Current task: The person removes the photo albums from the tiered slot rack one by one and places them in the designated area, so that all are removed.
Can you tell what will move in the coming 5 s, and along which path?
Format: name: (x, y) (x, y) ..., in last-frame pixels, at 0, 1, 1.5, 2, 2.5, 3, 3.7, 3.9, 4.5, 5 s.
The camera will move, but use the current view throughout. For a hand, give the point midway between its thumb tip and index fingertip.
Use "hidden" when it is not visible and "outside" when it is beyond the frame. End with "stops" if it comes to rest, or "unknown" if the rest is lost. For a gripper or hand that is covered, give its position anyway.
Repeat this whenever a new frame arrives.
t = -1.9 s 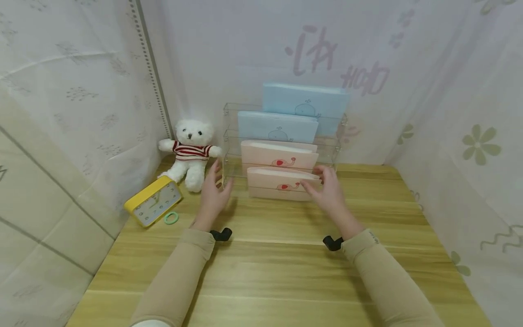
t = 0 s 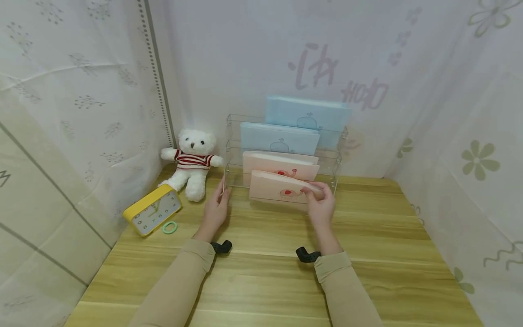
pink elephant photo album: (284, 188) (275, 215) (278, 222) (279, 236) (278, 249) (278, 259) stops
right hand: (301, 186) (291, 198) (292, 208) (289, 218) (287, 231) (289, 242) (288, 245) (288, 246) (288, 246) (291, 214)

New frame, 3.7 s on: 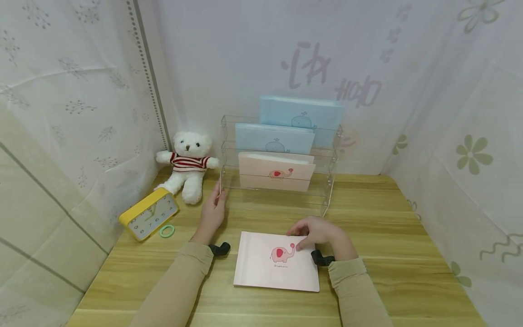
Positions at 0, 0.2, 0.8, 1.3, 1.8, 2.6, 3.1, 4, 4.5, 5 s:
pink elephant photo album: (276, 172) (276, 172) (276, 172) (276, 172) (276, 172) (275, 171) (273, 171) (277, 192) (277, 205) (277, 212)
right hand: (286, 245) (287, 246) (286, 245) (288, 213) (307, 171) (289, 160) (287, 163) (296, 182) (295, 195) (293, 200)

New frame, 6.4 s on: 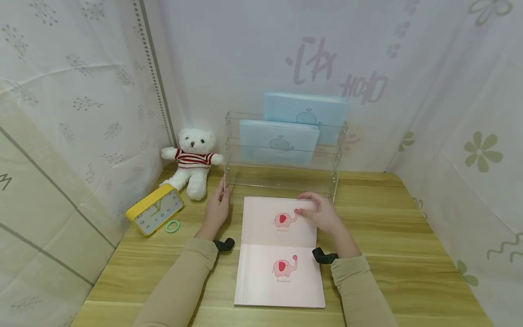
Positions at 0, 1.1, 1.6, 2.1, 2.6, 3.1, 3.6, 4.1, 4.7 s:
right hand: (292, 206) (288, 215) (287, 218) (289, 218) (296, 212) (295, 186) (304, 135) (302, 127) (293, 128)

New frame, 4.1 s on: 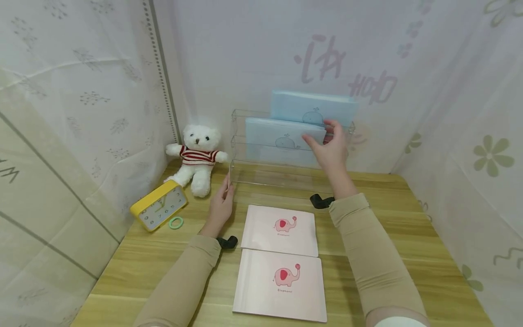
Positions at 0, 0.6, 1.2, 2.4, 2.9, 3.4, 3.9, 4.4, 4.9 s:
blue whale photo album: (284, 142) (284, 141) (299, 131) (379, 167) (395, 169) (389, 173) (368, 185) (366, 188) (363, 188)
right hand: (309, 126) (300, 127) (323, 119) (414, 181) (434, 188) (417, 189) (387, 191) (381, 190) (379, 187)

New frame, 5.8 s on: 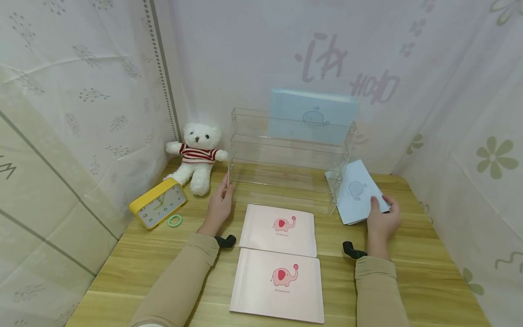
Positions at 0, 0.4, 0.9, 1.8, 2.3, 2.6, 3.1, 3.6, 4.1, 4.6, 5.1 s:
blue whale photo album: (314, 116) (314, 116) (314, 116) (314, 116) (314, 116) (314, 116) (314, 116) (311, 115) (310, 116) (326, 96) (335, 150)
right hand: (376, 196) (374, 201) (369, 205) (369, 200) (356, 158) (353, 126) (342, 97) (327, 98) (327, 101) (349, 89) (362, 143)

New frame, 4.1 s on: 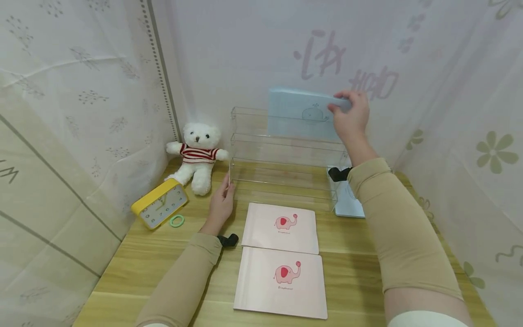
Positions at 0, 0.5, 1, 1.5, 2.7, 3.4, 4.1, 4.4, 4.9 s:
blue whale photo album: (311, 114) (326, 93) (336, 147) (350, 191) (368, 230) (367, 239) (366, 244) stops
right hand: (328, 99) (350, 86) (363, 141) (377, 189) (393, 219) (383, 222) (378, 225) (378, 227) (376, 231)

